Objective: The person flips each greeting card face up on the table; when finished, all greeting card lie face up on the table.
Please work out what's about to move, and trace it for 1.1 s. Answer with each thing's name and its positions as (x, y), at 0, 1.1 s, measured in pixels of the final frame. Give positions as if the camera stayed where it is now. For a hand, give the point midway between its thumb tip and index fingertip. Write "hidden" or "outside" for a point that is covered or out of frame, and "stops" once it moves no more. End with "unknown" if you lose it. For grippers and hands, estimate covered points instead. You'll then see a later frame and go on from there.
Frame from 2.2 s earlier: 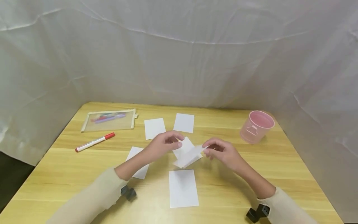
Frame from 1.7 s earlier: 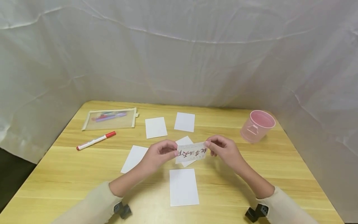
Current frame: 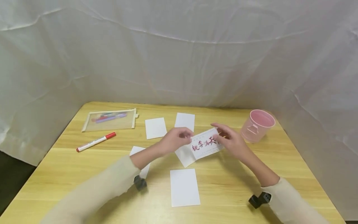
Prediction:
white card with red calligraphy: (206, 144) (217, 135)
left hand: (194, 139) (208, 126)
right hand: (215, 128) (224, 127)

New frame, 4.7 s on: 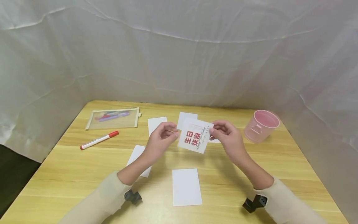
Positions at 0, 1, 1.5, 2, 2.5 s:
white birthday card with red lettering: (195, 136) (202, 149) (221, 155) (225, 156) (225, 156)
left hand: (179, 131) (190, 139) (209, 145) (213, 147) (196, 127)
right hand: (211, 128) (213, 135) (230, 145) (233, 146) (222, 131)

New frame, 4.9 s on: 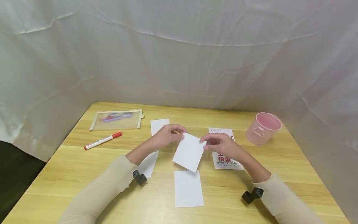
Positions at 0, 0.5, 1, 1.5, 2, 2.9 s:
white card with red calligraphy: hidden (193, 138) (190, 142) (192, 151) (194, 132) (192, 133)

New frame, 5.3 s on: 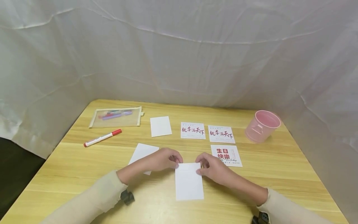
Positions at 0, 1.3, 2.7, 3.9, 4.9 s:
white card with red calligraphy: (189, 181) (193, 147) (195, 149) (194, 144) (194, 153)
left hand: (181, 165) (183, 139) (186, 136) (185, 136) (186, 145)
right hand: (197, 167) (206, 139) (196, 135) (203, 132) (203, 145)

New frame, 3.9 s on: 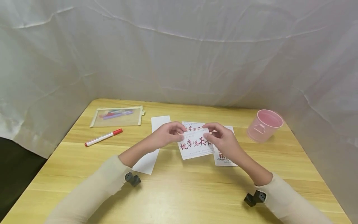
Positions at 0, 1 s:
white card with red calligraphy: (195, 144) (196, 153)
left hand: (186, 135) (187, 144)
right hand: (204, 132) (205, 145)

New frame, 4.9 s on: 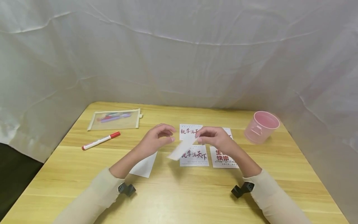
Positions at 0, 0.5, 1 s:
dark floral card with white back: (182, 147) (187, 139) (187, 150)
right hand: (198, 139) (202, 131) (193, 133)

